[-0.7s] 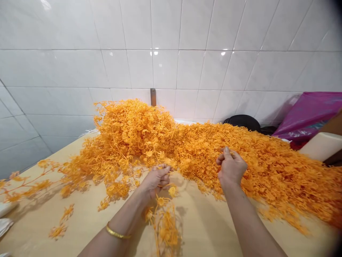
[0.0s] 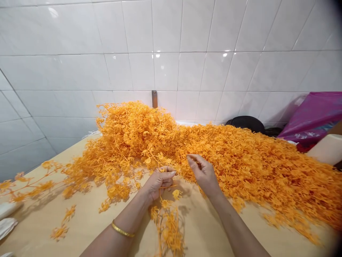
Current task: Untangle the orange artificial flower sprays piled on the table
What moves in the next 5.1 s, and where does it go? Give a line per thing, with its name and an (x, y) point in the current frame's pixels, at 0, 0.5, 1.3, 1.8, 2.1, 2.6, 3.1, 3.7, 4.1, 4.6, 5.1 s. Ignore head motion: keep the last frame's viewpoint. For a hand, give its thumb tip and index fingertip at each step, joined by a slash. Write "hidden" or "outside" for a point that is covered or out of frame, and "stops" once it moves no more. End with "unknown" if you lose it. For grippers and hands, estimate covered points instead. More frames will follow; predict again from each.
orange artificial flower spray: (167, 218) (167, 220) (161, 218) (172, 222) (170, 233) (167, 224) (169, 224) (166, 221) (162, 229) (168, 229) (174, 228)
left hand: (175, 172)/(171, 174) (181, 173)/(180, 179) (172, 171)/(172, 176) (158, 153)/(143, 142) (190, 166)/(192, 170) (188, 168)/(188, 172) (196, 171)/(194, 177) (185, 169)/(183, 173) (189, 178)/(188, 185) (174, 160)/(178, 163) (166, 175)/(168, 183)
right hand: (188, 161)/(185, 159) (192, 158)/(194, 170) (195, 158)/(194, 156) (199, 155)/(200, 163) (192, 160)/(192, 163) (188, 162)/(188, 165) (208, 153)/(207, 157) (197, 157)/(195, 156) (223, 152)/(221, 152) (190, 161)/(192, 170) (196, 157)/(194, 164)

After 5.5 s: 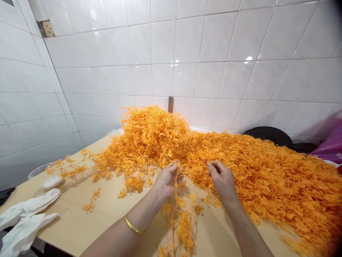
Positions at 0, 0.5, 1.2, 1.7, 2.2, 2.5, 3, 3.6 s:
orange artificial flower spray: (182, 218) (190, 216) (183, 217) (181, 220) (181, 223) (182, 227) (185, 224) (189, 223)
left hand: (179, 164)/(179, 163) (195, 166)/(200, 169) (185, 159)/(184, 165) (193, 167)/(192, 170) (195, 166)/(190, 173) (193, 167)/(195, 175) (195, 168)/(195, 183) (200, 174)/(200, 191)
right hand: (209, 163)/(210, 169) (195, 167)/(194, 171) (204, 165)/(203, 169) (194, 170)/(193, 172) (196, 167)/(197, 173) (220, 160)/(219, 167) (197, 166)/(198, 174) (225, 160)/(223, 160)

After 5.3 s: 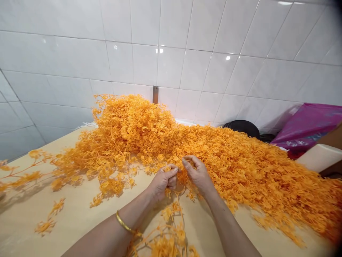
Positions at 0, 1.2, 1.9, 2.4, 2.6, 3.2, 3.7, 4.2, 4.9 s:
orange artificial flower spray: (171, 227) (170, 232) (167, 234) (165, 233) (166, 234) (166, 230) (162, 224) (159, 221) (161, 213)
left hand: (178, 168)/(178, 173) (186, 177)/(181, 183) (187, 182)/(178, 186) (185, 176)/(183, 182) (188, 178)/(184, 183) (187, 167)/(187, 174) (168, 160)/(171, 162) (163, 157)/(165, 155) (163, 155)/(170, 159)
right hand: (184, 161)/(184, 164) (183, 166)/(187, 173) (176, 169)/(173, 165) (182, 165)/(181, 164) (177, 169)/(180, 175) (190, 156)/(195, 169) (190, 157)/(194, 153) (170, 177)/(171, 171) (183, 166)/(181, 170)

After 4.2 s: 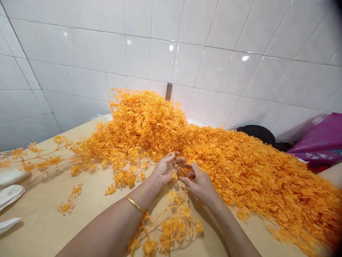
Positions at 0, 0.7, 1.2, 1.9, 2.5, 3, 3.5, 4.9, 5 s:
orange artificial flower spray: (171, 218) (173, 210) (186, 190) (171, 177) (179, 177) (190, 171) (186, 156) (188, 193) (187, 191)
left hand: (176, 155)/(178, 154) (177, 153)/(184, 158) (197, 136)/(208, 145) (180, 139)/(181, 141) (182, 138)/(186, 147) (181, 162)/(178, 174) (198, 165)/(198, 166) (195, 175)/(191, 179) (192, 178)/(186, 181)
right hand: (183, 176)/(184, 170) (197, 167)/(194, 170) (202, 164)/(205, 161) (224, 165)/(219, 174) (197, 169)/(190, 173) (215, 161)/(214, 160) (212, 164)/(211, 163) (211, 159)/(214, 173) (230, 159)/(227, 169)

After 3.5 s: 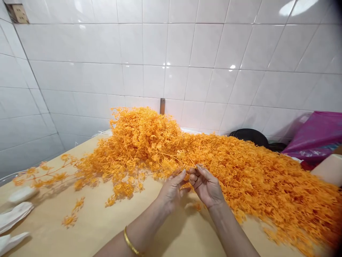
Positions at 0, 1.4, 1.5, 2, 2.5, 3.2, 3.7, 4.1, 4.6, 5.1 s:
orange artificial flower spray: (176, 163) (181, 198) stops
left hand: (186, 170)/(188, 171) (186, 180)/(183, 185) (184, 183)/(179, 186) (180, 182)/(181, 186) (182, 186)/(179, 190) (183, 187)/(181, 191) (180, 186)/(179, 190) (181, 188)/(181, 193) (183, 191)/(182, 196) (184, 188)/(183, 193)
right hand: (199, 168)/(199, 167) (200, 164)/(203, 177) (217, 162)/(216, 172) (211, 161)/(208, 163) unknown

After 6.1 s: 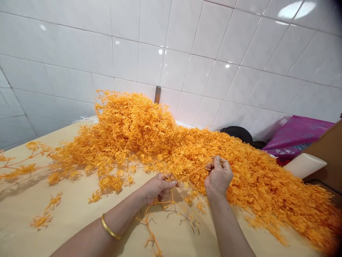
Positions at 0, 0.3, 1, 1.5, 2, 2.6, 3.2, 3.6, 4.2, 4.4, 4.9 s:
orange artificial flower spray: (173, 193) (171, 190) (170, 192) (171, 188) (169, 195) (168, 197) (167, 193) (167, 194) (168, 193) (167, 194) (165, 194)
left hand: (178, 183)/(177, 186) (177, 182)/(175, 186) (175, 183)/(172, 187) (176, 178)/(174, 183) (175, 184)/(172, 189) (176, 183)/(171, 187) (173, 177)/(170, 184) stops
right hand: (217, 156)/(215, 161) (213, 154)/(212, 159) (201, 151)/(197, 154) (197, 149)/(200, 159) (212, 149)/(214, 152) (190, 162)/(194, 167) (196, 156)/(202, 163) (194, 162)/(194, 165) unknown

